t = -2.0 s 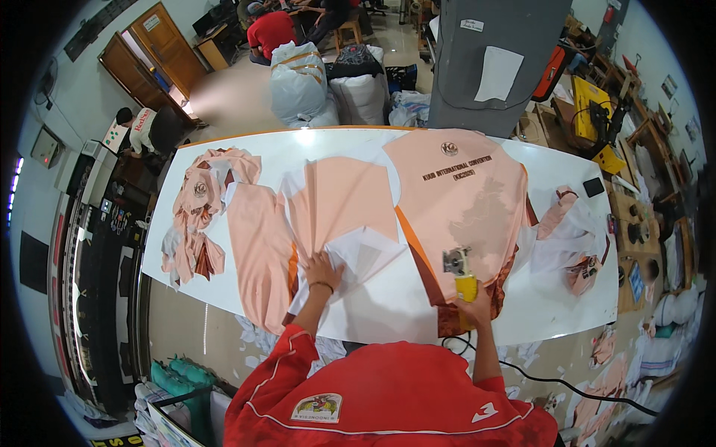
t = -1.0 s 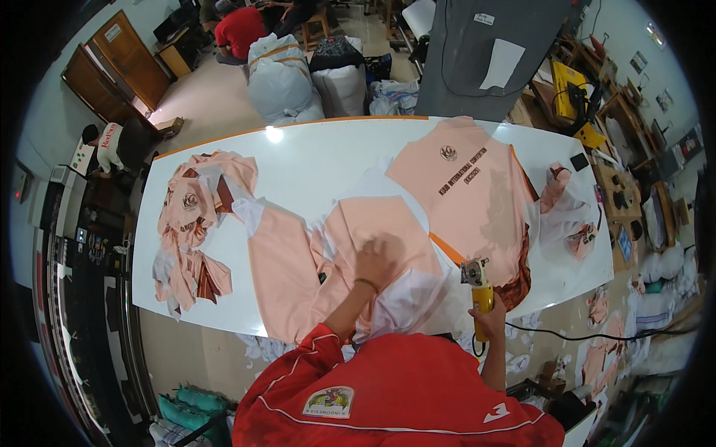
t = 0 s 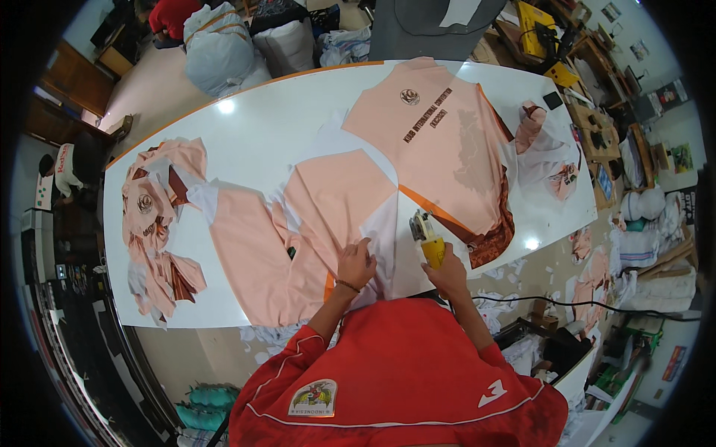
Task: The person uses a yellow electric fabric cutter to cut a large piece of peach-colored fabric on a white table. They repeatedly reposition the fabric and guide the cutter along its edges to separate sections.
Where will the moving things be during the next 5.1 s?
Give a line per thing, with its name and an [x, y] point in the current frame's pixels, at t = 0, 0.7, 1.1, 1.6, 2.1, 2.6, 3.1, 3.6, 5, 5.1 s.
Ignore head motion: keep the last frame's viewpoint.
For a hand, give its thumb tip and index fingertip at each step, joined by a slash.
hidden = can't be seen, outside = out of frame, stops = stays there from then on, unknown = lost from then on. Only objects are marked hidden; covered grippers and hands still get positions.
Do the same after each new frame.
yellow electric fabric cutter: [431, 246] [379, 213] [382, 203] [393, 167] [376, 107] [337, 77] [384, 86] [548, 202] [489, 186] [494, 168]
peach shirt panel with printed text: [439, 151] [439, 151] [439, 151] [439, 151] [439, 151] [439, 151] [439, 151] [450, 147] [144, 206] [144, 206]
left hand: [373, 257]/[369, 244] [375, 256]/[374, 245] [376, 255]/[374, 245] [376, 257]/[373, 246] [374, 260]/[374, 245] [377, 262]/[373, 253] [376, 257]/[373, 243] [423, 196]/[418, 180] [176, 176]/[174, 174] [277, 230]/[277, 223]
right hand: [426, 267]/[444, 248] [414, 229]/[431, 209] [417, 222]/[433, 204] [421, 196]/[431, 177] [412, 168]/[412, 141] [388, 145]/[382, 120] [413, 160]/[412, 137] [513, 230]/[519, 218] [481, 192]/[485, 193] [487, 178]/[493, 177]

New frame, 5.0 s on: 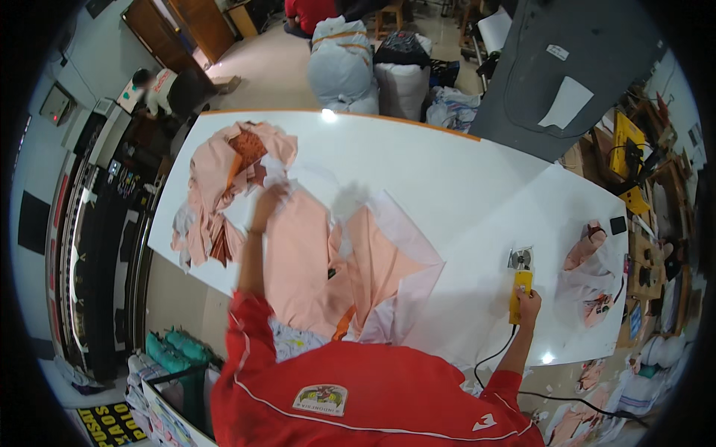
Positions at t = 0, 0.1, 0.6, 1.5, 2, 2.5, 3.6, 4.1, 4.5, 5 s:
yellow electric fabric cutter: [520, 286] [532, 271] [561, 393] [561, 393] [561, 393] [561, 393] [561, 393] [561, 393] [590, 297] [583, 297]
peach and white fabric sheet with round logos: [336, 266] [336, 266] [347, 265] [404, 274] [412, 234] [401, 209] [365, 220] [363, 233] stops
left hand: [262, 157]/[261, 154] [328, 243]/[330, 238] [404, 316]/[403, 301] [232, 197]/[228, 190] [255, 122]/[267, 120] [101, 185]/[94, 158] [325, 297]/[306, 282] [331, 326]/[307, 317] [342, 316]/[318, 296] [354, 313]/[327, 290]
right hand: [517, 287]/[521, 289] [528, 276]/[534, 277] [444, 294]/[449, 268] [628, 320]/[633, 307] [592, 170]/[585, 162] [664, 229]/[663, 214] [477, 292]/[489, 280] [485, 318]/[495, 306] [528, 283]/[546, 281] [533, 271]/[536, 272]

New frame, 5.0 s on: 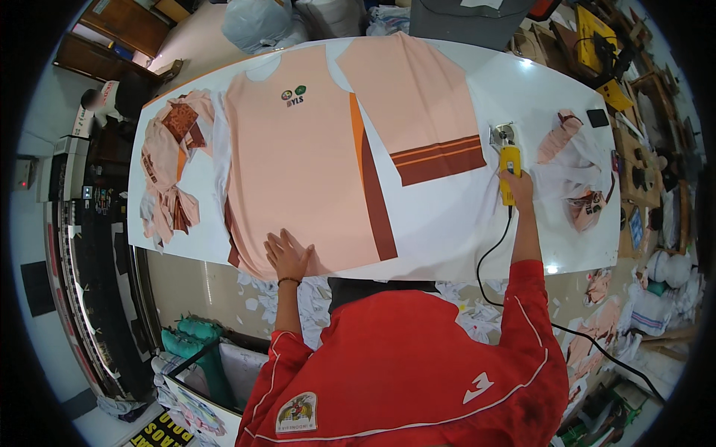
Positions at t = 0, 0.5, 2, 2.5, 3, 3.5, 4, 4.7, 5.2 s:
yellow electric fabric cutter: [509, 162] [431, 338] [203, 400] [132, 396] [151, 326] [203, 219] [240, 144] [264, 112] [176, 123]
left hand: [312, 248]/[281, 230] [315, 248]/[282, 234] [322, 241]/[304, 221] [322, 243]/[303, 223] [322, 245]/[303, 225] [321, 247]/[303, 228] [319, 249]/[302, 231] [318, 249]/[302, 232] [317, 239]/[297, 222]
right hand: [503, 174]/[509, 176] [483, 251]/[499, 239] [416, 293]/[437, 282] [413, 263]/[433, 250] [402, 213]/[423, 199] [392, 170]/[411, 153] [384, 136]/[402, 121] [381, 120]/[397, 103] [427, 150]/[433, 140]

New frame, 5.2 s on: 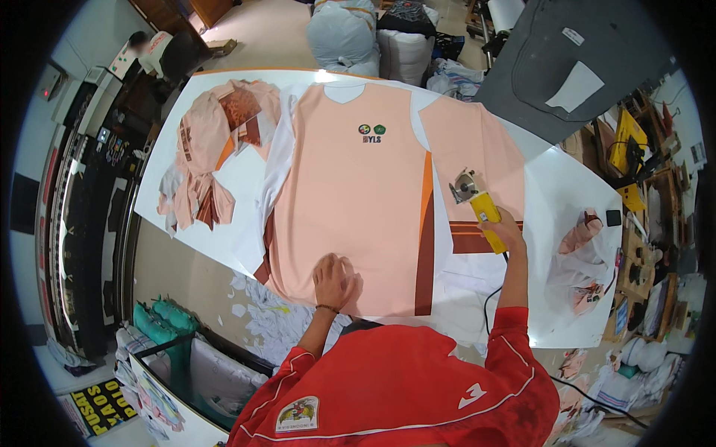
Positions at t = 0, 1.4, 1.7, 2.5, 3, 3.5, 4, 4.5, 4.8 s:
yellow electric fabric cutter: [482, 207] [454, 284] [448, 283] [454, 254] [453, 247] [446, 239] [440, 220] [444, 190] [455, 165]
peach and white fabric sheet with round logos: [352, 201] [356, 224] [353, 226] [353, 224] stops
left hand: [354, 277]/[340, 256] [351, 220]/[329, 198] [382, 255]/[373, 241] [394, 283]/[396, 270] [397, 286]/[393, 276] [399, 288]/[394, 280] [400, 287]/[398, 285] stops
right hand: [480, 225]/[485, 215] [446, 305]/[458, 292] [438, 301]/[456, 290] [454, 273]/[468, 258] [454, 266]/[467, 248] [444, 260]/[461, 242] [433, 239]/[452, 230] [433, 207]/[455, 204] [442, 179]/[461, 179]

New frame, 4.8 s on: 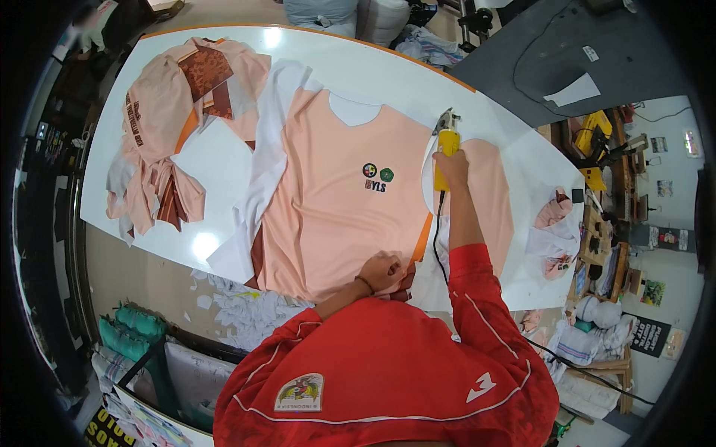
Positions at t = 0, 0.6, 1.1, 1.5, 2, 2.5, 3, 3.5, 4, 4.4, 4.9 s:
yellow electric fabric cutter: [447, 142] [492, 202] [474, 253] [454, 276] [454, 258] [446, 228] [431, 185] [428, 188] [360, 129] [462, 116] [485, 225]
peach and white fabric sheet with round logos: [345, 201] [335, 208] [343, 215] [342, 218] [341, 219] [342, 218] [342, 219] [339, 227] [317, 220] [352, 178] [346, 169]
peach sleeve piece with striped cuff: [488, 205] [480, 238] [497, 237] stops
left hand: [404, 272]/[401, 267] [357, 310]/[352, 302] [399, 264]/[397, 238] [386, 274]/[380, 249] [390, 271]/[381, 245] [392, 271]/[382, 247] [392, 275]/[388, 251] [299, 251]/[281, 240] [225, 206]/[216, 215] [296, 95]/[272, 82] [282, 203]/[251, 186]
right hand: [436, 156]/[452, 156] [486, 210]/[491, 204] [473, 272]/[479, 255] [453, 291]/[463, 279] [454, 275]/[465, 259] [447, 248]/[458, 229] [433, 209]/[443, 190] [417, 204]/[421, 189] [360, 148]/[365, 128] [452, 127]/[457, 118] [477, 236]/[480, 225]

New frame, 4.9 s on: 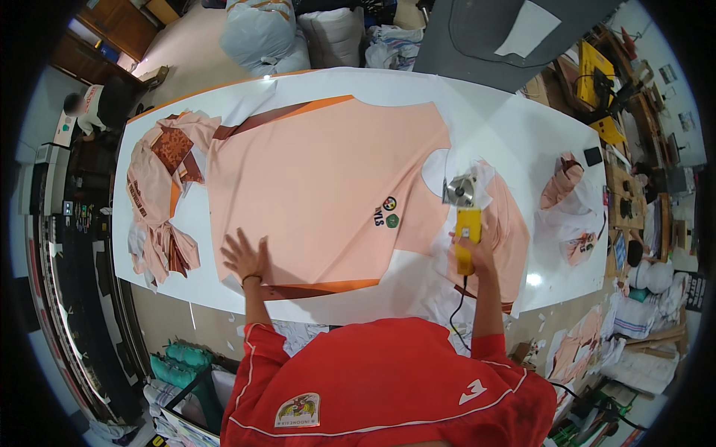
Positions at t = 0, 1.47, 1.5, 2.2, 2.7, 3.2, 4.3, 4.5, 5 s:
yellow electric fabric cutter: [468, 222] [455, 283] [460, 281] [450, 250] [494, 244] [470, 266] [470, 238] [471, 231] [466, 232]
peach and white fabric sheet with round logos: [319, 196] [314, 214] [313, 215] [311, 222] [315, 225] [319, 229] stops
left hand: [265, 240]/[238, 231] [271, 277]/[240, 263] [271, 276]/[241, 264] [402, 303]/[403, 276] unknown
right hand: [457, 236]/[463, 222] [444, 300]/[458, 287] [449, 297]/[462, 285] [444, 267]/[450, 252] [489, 263]/[500, 233] [474, 284]/[484, 264] [476, 254]/[481, 229] [481, 248]/[481, 224] [478, 248]/[475, 223]

